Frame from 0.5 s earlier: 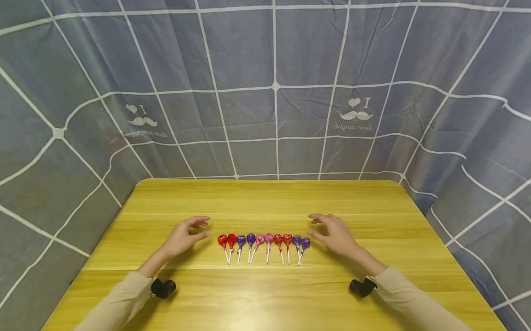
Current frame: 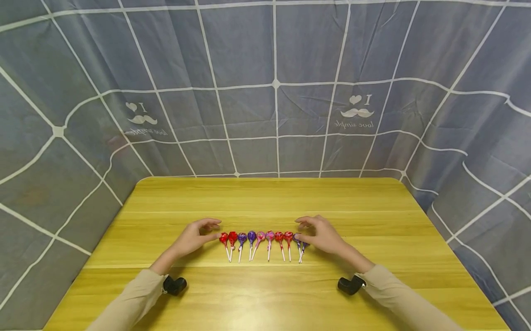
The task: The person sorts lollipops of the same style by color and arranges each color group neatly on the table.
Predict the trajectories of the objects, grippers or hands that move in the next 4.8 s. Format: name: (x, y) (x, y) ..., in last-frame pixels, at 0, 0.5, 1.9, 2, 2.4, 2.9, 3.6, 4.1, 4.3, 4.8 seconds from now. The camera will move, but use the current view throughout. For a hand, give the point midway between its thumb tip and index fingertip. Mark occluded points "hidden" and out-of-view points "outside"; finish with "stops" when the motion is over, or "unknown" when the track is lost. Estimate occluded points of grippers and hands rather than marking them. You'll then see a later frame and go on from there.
red lollipop: (224, 240) (224, 240) (224, 239) (224, 238) (224, 238) (222, 239) (217, 234) (209, 217) (204, 214) (206, 200)
red lollipop: (289, 238) (289, 238) (289, 237) (289, 237) (288, 236) (289, 236) (289, 230) (294, 218) (295, 215) (291, 204)
left hand: (218, 229) (222, 232) (222, 239) (222, 239) (221, 239) (218, 239) (214, 234) (206, 217) (202, 213) (203, 199)
right hand: (292, 230) (287, 234) (284, 238) (284, 238) (284, 237) (284, 236) (286, 230) (290, 218) (291, 215) (288, 203)

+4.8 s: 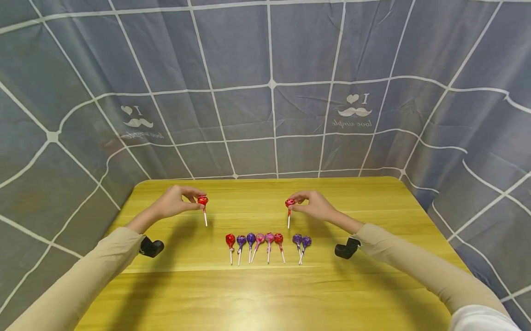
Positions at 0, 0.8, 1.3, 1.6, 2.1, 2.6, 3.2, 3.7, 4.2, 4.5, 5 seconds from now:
red lollipop: (203, 202) (220, 185) (233, 181) (240, 182) (245, 180) stops
red lollipop: (290, 205) (272, 185) (266, 179) (263, 180) (261, 178) (257, 177) stops
left hand: (201, 201) (217, 183) (230, 180) (236, 180) (242, 179) stops
right hand: (286, 204) (269, 185) (263, 179) (261, 179) (258, 177) stops

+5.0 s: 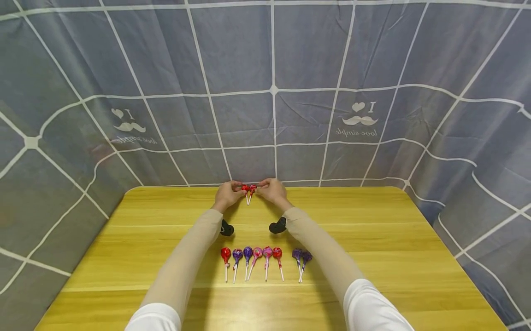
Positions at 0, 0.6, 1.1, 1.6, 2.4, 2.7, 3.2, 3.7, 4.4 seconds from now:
left hand: (241, 188) (240, 194) (232, 201) (227, 216) (226, 237) (226, 245) (224, 252) stops
right hand: (254, 188) (262, 192) (269, 198) (279, 212) (292, 234) (289, 241) (280, 250) (276, 252) (273, 253)

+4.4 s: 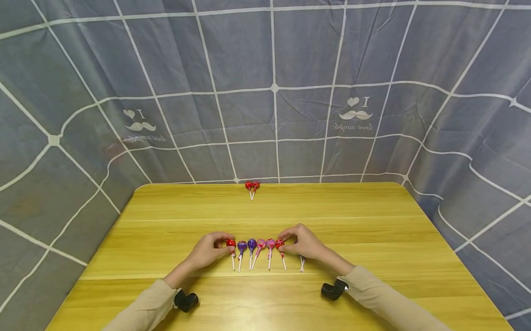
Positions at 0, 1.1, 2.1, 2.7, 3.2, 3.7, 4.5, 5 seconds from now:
red lollipop: (231, 245) (231, 244) (230, 240) (235, 232) (245, 218) (253, 205) (264, 188) (268, 185)
red lollipop: (280, 246) (281, 245) (284, 239) (287, 229) (290, 218) (286, 206) (282, 192) (283, 184)
left hand: (232, 244) (229, 244) (228, 240) (233, 232) (243, 218) (251, 205) (261, 188) (266, 184)
right hand: (275, 245) (276, 245) (280, 240) (285, 230) (287, 217) (284, 206) (280, 191) (281, 182)

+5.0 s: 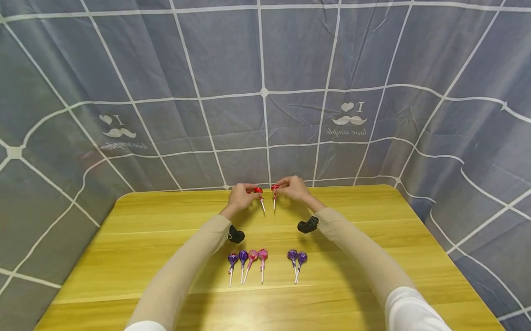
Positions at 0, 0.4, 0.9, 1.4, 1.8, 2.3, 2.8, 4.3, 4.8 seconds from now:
left hand: (257, 191) (259, 187) (261, 188) (263, 189) (264, 189) (264, 190) (264, 190) (252, 195) (239, 207)
right hand: (272, 189) (270, 188) (269, 188) (269, 188) (270, 190) (270, 192) (270, 191) (272, 192) (278, 199)

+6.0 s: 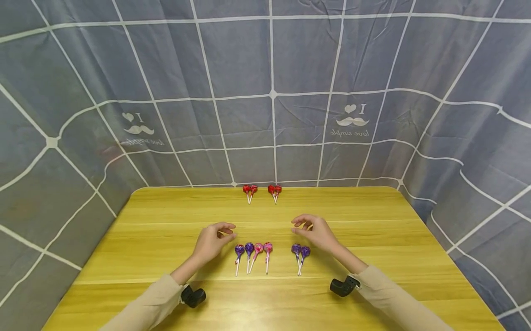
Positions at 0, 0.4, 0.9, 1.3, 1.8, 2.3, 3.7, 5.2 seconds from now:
purple lollipop: (240, 251) (240, 251) (240, 251) (240, 251) (241, 251) (239, 250) (233, 216) (244, 206)
purple lollipop: (305, 253) (305, 253) (305, 253) (305, 252) (306, 251) (306, 251) (291, 220) (257, 205)
left hand: (232, 232) (234, 244) (234, 245) (236, 246) (240, 248) (238, 249) (232, 214) (242, 204)
right hand: (290, 227) (296, 238) (302, 248) (302, 250) (302, 252) (303, 252) (288, 220) (254, 204)

